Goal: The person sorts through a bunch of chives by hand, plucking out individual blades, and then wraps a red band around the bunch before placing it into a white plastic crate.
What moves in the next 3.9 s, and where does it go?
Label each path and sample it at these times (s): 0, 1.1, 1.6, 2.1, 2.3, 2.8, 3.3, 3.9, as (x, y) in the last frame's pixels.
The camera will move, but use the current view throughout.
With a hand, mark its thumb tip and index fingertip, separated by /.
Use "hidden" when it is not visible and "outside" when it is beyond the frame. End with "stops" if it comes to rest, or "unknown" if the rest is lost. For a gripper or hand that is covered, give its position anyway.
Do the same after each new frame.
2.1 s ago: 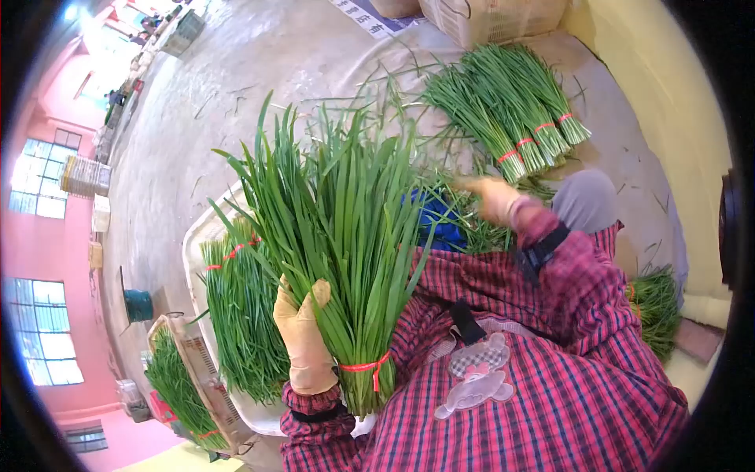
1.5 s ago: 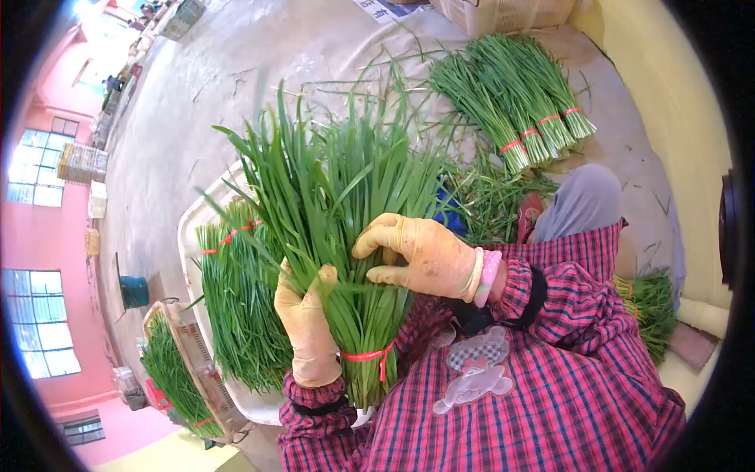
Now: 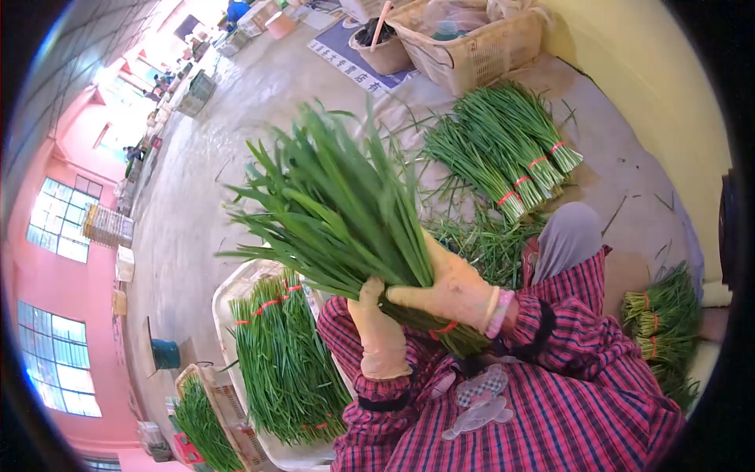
bunch of chives with red band: (360, 236) (388, 250) (391, 245) (372, 238) (378, 212) (387, 252) (391, 253) (397, 253)
left hand: (373, 276)/(362, 256) (386, 277)/(371, 264) (385, 277)/(371, 264) (395, 278)/(384, 262) (402, 283)/(387, 265) (389, 281)/(377, 268) stops
right hand: (396, 292)/(402, 227) (427, 253)/(425, 242) (428, 255)/(425, 244) (357, 284)/(341, 257) (323, 289)/(315, 270) (402, 154)/(403, 161) (478, 219)/(472, 203) (401, 225)/(401, 214)

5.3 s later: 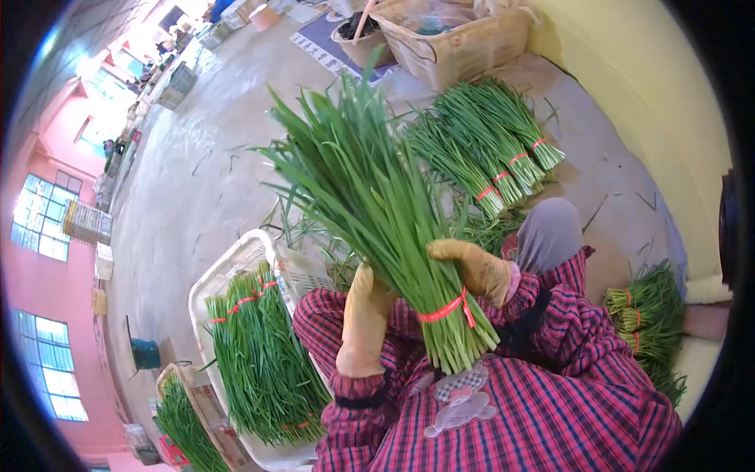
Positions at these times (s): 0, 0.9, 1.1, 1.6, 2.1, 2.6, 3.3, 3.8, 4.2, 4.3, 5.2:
bunch of chives with red band: (389, 224) (394, 223) (389, 215) (387, 209) (355, 290) (363, 315) (367, 316) (374, 318) (377, 314) (378, 313) (379, 320)
left hand: (359, 266)/(384, 248) (376, 257)/(369, 244) (406, 256)/(387, 234) (360, 221)/(347, 205) (340, 308)/(335, 288) (353, 336)/(350, 319) (365, 337)/(361, 319) (372, 338)/(367, 319) unknown
right hand: (426, 250)/(407, 257) (416, 229)/(415, 212) (411, 228)/(408, 210) (428, 183)/(415, 187) (384, 307)/(368, 303) (443, 240)/(446, 210) (388, 277)/(389, 268) (383, 275)/(372, 257) (386, 241)/(383, 242) (398, 223)/(394, 227) (362, 262)/(357, 250)

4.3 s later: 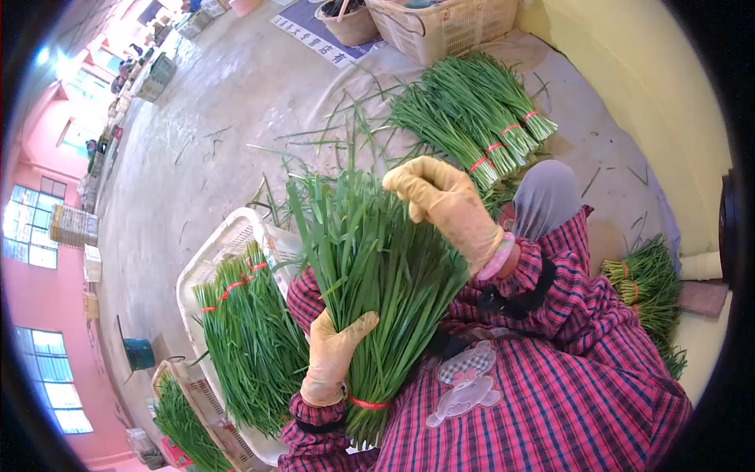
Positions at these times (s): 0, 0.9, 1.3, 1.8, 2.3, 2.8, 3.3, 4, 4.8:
bunch of chives with red band: (375, 289) (377, 297) (380, 288) (381, 285) (353, 304) (332, 315) (329, 326) (321, 328) (320, 326)
left hand: (375, 316)/(368, 296) (378, 323)/(368, 300) (381, 326)/(372, 303) (382, 327)/(373, 303) (350, 326)/(343, 305) (325, 339)/(308, 316) (307, 342)/(297, 325) (309, 343)/(295, 324) (312, 346)/(296, 325)
right hand: (395, 185)/(390, 191) (356, 230)/(350, 218) (387, 150)/(375, 142) (359, 179)/(354, 179) (376, 291)/(366, 278) (375, 350)/(344, 332) (391, 350)/(363, 339) (379, 367)/(348, 337) (338, 337)/(342, 317)

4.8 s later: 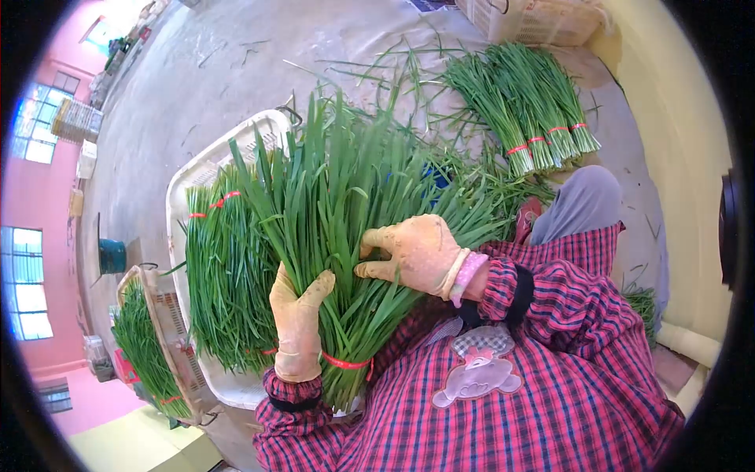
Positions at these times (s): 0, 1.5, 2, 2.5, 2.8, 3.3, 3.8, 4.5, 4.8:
bunch of chives with red band: (344, 254) (374, 237) (348, 239) (379, 210) (377, 212) (362, 202) (361, 199) (350, 208) (340, 198)
left hand: (330, 275)/(315, 246) (388, 312)/(305, 243) (325, 265)/(318, 230) (337, 242)/(319, 214) (357, 255)/(320, 200) (351, 244)/(338, 218) (321, 241)/(311, 214) (321, 242)/(307, 218) (306, 217)/(306, 199)
right hand: (363, 271)/(370, 250) (463, 240)/(455, 245) (436, 269)/(401, 246) (410, 236)/(387, 208) (410, 236)/(382, 204) (386, 224)/(369, 194) (396, 217)/(380, 189) (416, 262)/(388, 237) (448, 291)/(391, 301)

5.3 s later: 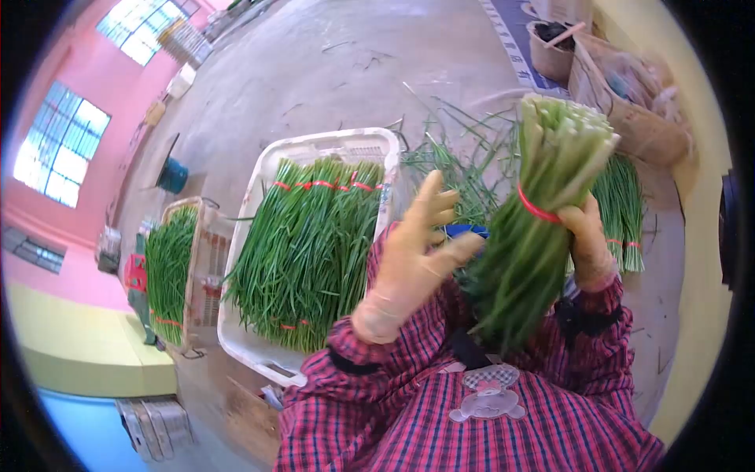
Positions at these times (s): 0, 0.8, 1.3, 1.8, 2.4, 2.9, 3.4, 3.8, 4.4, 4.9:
bunch of chives with red band: (531, 242) (464, 200) (478, 225) (477, 221) (446, 219) (445, 215) (449, 210) (456, 215) (470, 222) (464, 220)
left hand: (472, 240)/(438, 177) (466, 230)/(433, 175) (502, 258)/(474, 191) (505, 246)/(471, 185) (478, 229)/(436, 183) (456, 224)/(413, 185) (475, 222)/(430, 181) (493, 238)/(425, 182) (517, 245)/(437, 179) (498, 235)/(444, 183)
right hand: (555, 214)/(548, 176) (481, 249)/(476, 206) (487, 276)/(487, 217) (477, 294)/(506, 195) (466, 253)/(451, 218) (462, 244)/(449, 238) unknown

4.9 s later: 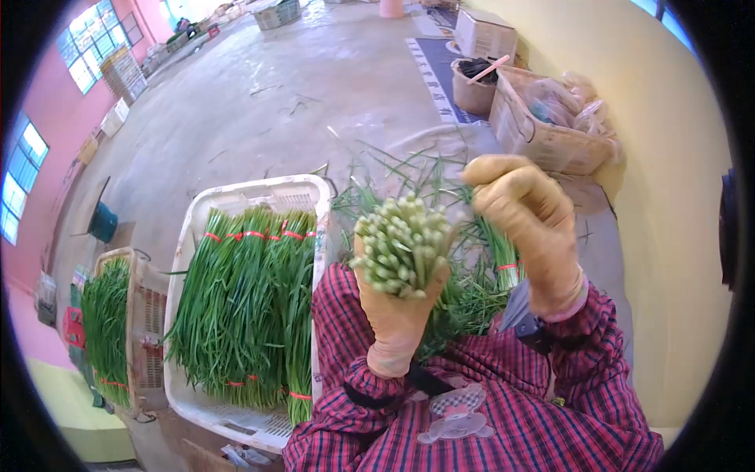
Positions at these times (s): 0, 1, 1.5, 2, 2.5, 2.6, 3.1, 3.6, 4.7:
bunch of chives with red band: (407, 260) (252, 356) (280, 351) (291, 347) (282, 319) (287, 311) (287, 298) stops
bunch of chives with red band: (500, 245) hidden hidden hidden hidden hidden hidden hidden (494, 223)
left hand: (443, 269)/(386, 227) (262, 404)/(223, 378) (293, 387)/(277, 381) (296, 385)/(293, 380) (313, 324)/(277, 293) (318, 316)/(285, 287) (323, 295)/(309, 275) (323, 297)/(306, 269) unknown
right hand: (486, 214)/(485, 207) (269, 360)/(242, 371) (286, 344)/(262, 342) (309, 339)/(273, 343) (313, 308)/(288, 300) (305, 288)/(284, 274) (266, 275)/(257, 267) (251, 237)/(254, 242) (490, 266)/(513, 256)

